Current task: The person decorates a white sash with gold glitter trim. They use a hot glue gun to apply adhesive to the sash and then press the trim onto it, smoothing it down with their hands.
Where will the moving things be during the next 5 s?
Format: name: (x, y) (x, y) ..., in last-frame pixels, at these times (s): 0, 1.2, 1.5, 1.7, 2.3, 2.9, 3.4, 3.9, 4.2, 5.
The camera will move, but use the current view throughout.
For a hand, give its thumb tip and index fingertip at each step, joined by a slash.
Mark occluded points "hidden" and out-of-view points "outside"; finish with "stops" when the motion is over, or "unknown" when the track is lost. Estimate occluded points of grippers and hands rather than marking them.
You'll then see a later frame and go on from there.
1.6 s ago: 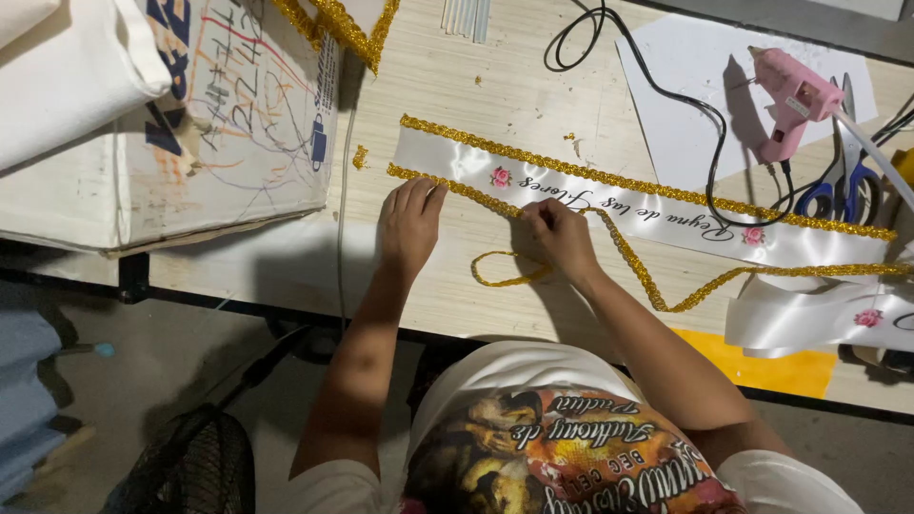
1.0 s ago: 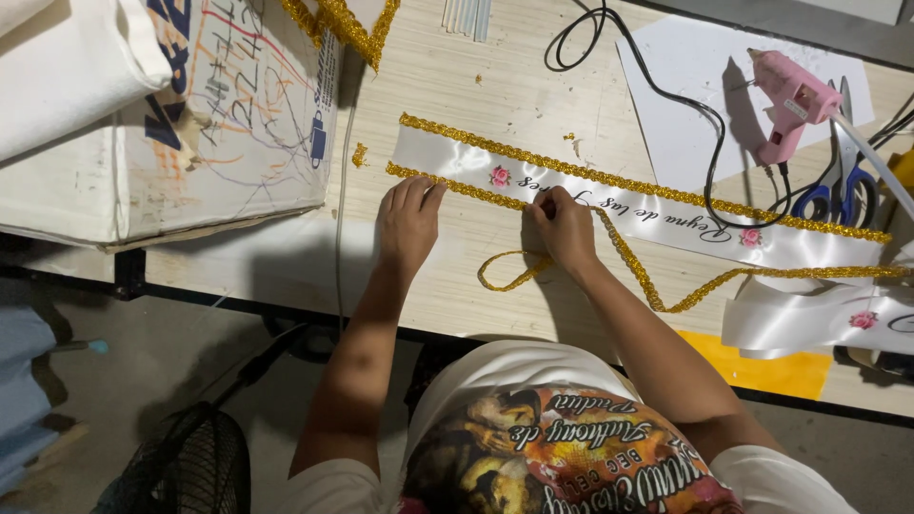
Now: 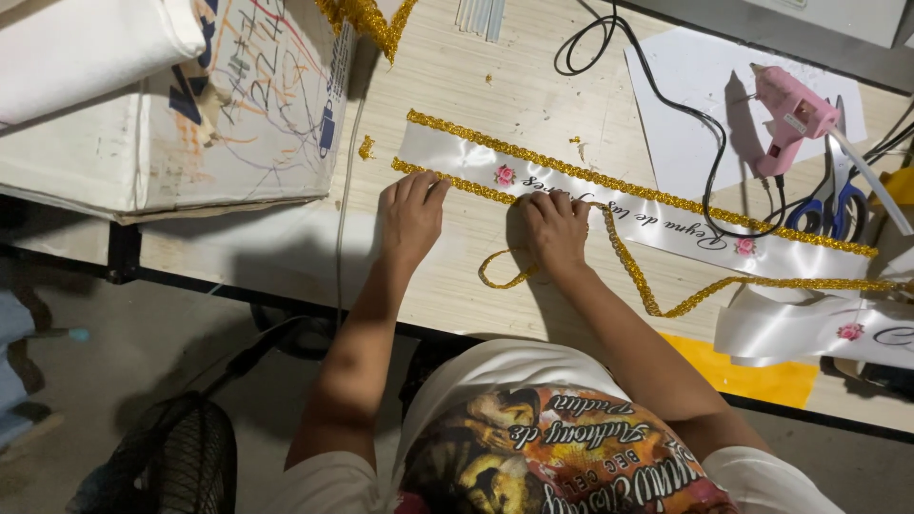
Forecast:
long gold glitter trim: (586, 214) (567, 241) (576, 238) (578, 229) (580, 236) (580, 231) (573, 218) (580, 230) (587, 234) (586, 222)
left hand: (438, 197)/(447, 180) (438, 202)/(452, 182) (437, 202)/(450, 182) (437, 201)/(450, 183) (420, 174)/(420, 165) (357, 154)/(359, 146) (471, 195)/(464, 172) (473, 193)/(479, 182) (434, 202)/(433, 187) (434, 185)/(418, 161)
right hand: (535, 218)/(526, 202) (491, 221)/(477, 192) (515, 230)/(501, 201) (531, 239)/(515, 208) (497, 222)/(479, 196) (499, 229)/(482, 209) (492, 224)/(475, 205) (493, 228)/(482, 209) (499, 220)/(489, 202) (529, 240)/(518, 219)

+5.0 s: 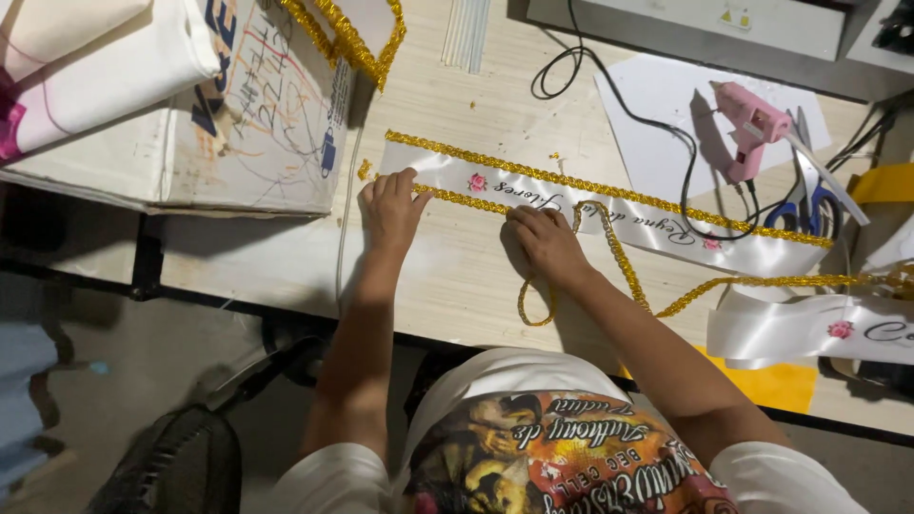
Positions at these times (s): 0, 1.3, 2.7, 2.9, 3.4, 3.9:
long gold glitter trim: (577, 223) (610, 229) (620, 250) (571, 230) (638, 254) (598, 238)
left hand: (432, 196)/(415, 173) (501, 210)/(503, 204) (502, 226)/(507, 212) stops
right hand: (524, 244)/(512, 224) (638, 220)/(638, 209) (533, 208)/(525, 195) (565, 181)/(555, 176) (536, 210)/(530, 189) (614, 132)/(599, 146)

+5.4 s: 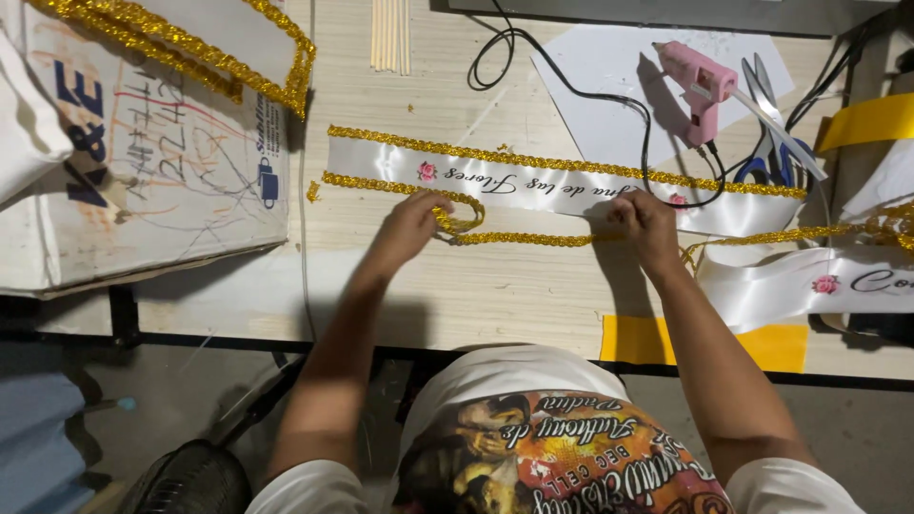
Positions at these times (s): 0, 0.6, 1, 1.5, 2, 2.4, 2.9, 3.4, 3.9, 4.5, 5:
long gold glitter trim: (557, 240) (534, 256) (535, 258) (543, 252) (568, 253) (568, 266) (564, 275) (565, 274) (569, 272) (532, 275) (548, 262)
left hand: (432, 216)/(451, 209) (490, 230)/(461, 224) (440, 197)/(456, 188) (460, 190)/(447, 182) (441, 180)/(433, 181) (450, 185)/(446, 180) (450, 185)/(445, 181) (451, 181)/(447, 176) (456, 181)/(450, 171) (636, 279)/(644, 274) (511, 278)/(509, 271)
right hand: (616, 201)/(616, 206) (584, 235)/(574, 232) (539, 197)/(521, 181) (582, 210)/(582, 216) (657, 252)/(666, 250) (678, 271)/(673, 263) (659, 288)/(649, 269) (657, 300)/(656, 286) (688, 289)/(697, 278) (670, 294)/(667, 281) (639, 270)/(632, 255)

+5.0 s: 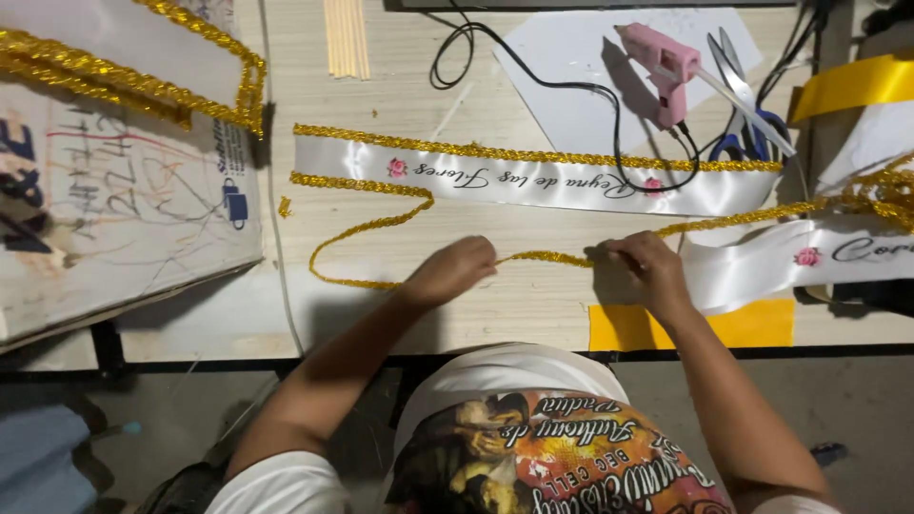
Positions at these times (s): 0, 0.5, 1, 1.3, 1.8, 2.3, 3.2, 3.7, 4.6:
pink hot glue gun: (663, 66) (663, 66) (663, 66) (669, 79) (637, 25) (702, 136) (470, 141) (437, 140) (426, 131)
long gold glitter trim: (528, 256) (481, 261) (521, 252) (527, 258) (520, 255) (514, 248) (488, 253) stops
white "Reyna de las Flores" sash: (531, 177) (531, 177) (531, 177) (531, 177) (521, 179) (519, 174) (499, 160) (502, 159) (496, 154)
left hand: (492, 275)/(490, 267) (420, 207)/(413, 198) (433, 197)/(428, 193) (431, 196)/(424, 194) (426, 196)/(418, 191) (419, 176)/(413, 170) (398, 160)/(395, 163) (399, 154)/(402, 155) (393, 148)/(397, 150)
right hand: (622, 256)/(613, 242) (532, 253)/(520, 247) (620, 174)/(602, 180) (693, 120)/(714, 101) (635, 55)/(653, 39) (718, 140)/(698, 125) (487, 147)/(491, 135) (452, 144)/(458, 136) (439, 137)/(454, 129)

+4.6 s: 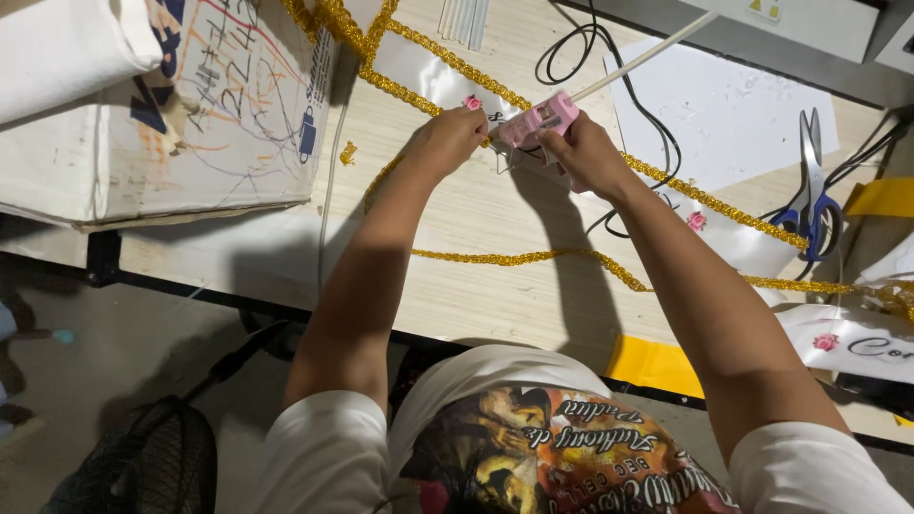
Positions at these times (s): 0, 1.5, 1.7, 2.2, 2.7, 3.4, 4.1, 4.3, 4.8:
pink hot glue gun: (543, 124) (541, 122) (538, 121) (545, 127) (562, 135) (587, 151) (607, 167) (612, 174) (733, 169)
left hand: (477, 130)/(478, 134) (475, 131)/(477, 133) (477, 130)/(477, 133) (476, 131)/(476, 134) (479, 134)/(476, 134) (479, 135)/(474, 136) (476, 135)/(474, 138) (475, 136)/(474, 139) (484, 148)/(476, 139)
right hand: (541, 134)/(549, 131) (539, 133)/(549, 130) (538, 131)/(550, 131) (545, 138)/(555, 139) (562, 147)/(571, 147) (586, 163)/(591, 161) (605, 178)/(609, 181) (608, 185)/(614, 183) (729, 183)/(726, 174)

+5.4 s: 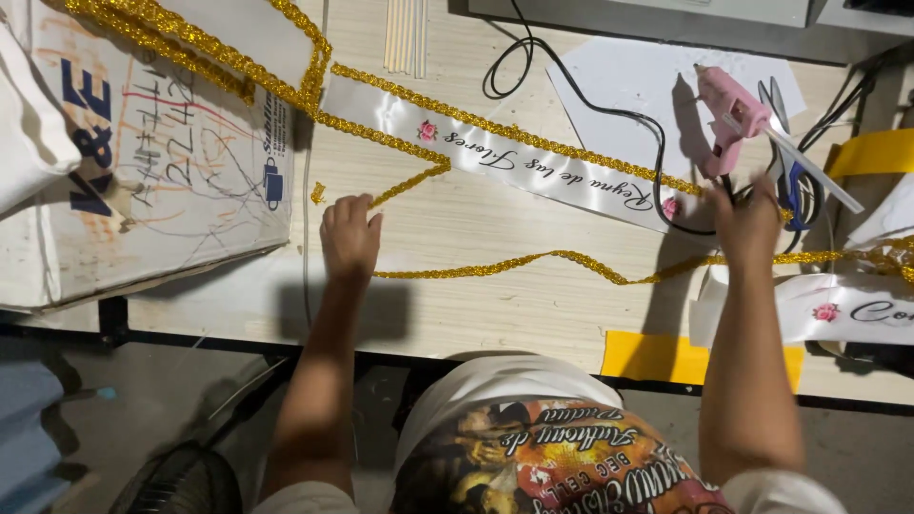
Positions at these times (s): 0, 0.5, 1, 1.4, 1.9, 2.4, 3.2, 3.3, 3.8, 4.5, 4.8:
long gold glitter trim: (526, 258) (551, 244) (520, 258) (536, 260) (577, 284) (582, 289) (585, 288) (585, 288) (590, 288) (595, 293) (602, 302)
left hand: (383, 217)/(368, 197) (455, 235)/(454, 226) (448, 179)/(456, 157) (451, 178)/(462, 156) (451, 179)/(471, 156) (455, 184)/(480, 158) (455, 184)/(484, 160) stops
right hand: (715, 190)/(741, 182) (459, 189)/(447, 215) (490, 188)/(482, 202) (534, 204)/(526, 213) (556, 194)/(560, 205) (557, 193)/(562, 206) (553, 191)/(561, 201) (554, 192)/(561, 201) (554, 188)/(562, 196) (569, 197)/(590, 195) (597, 203)/(598, 194)

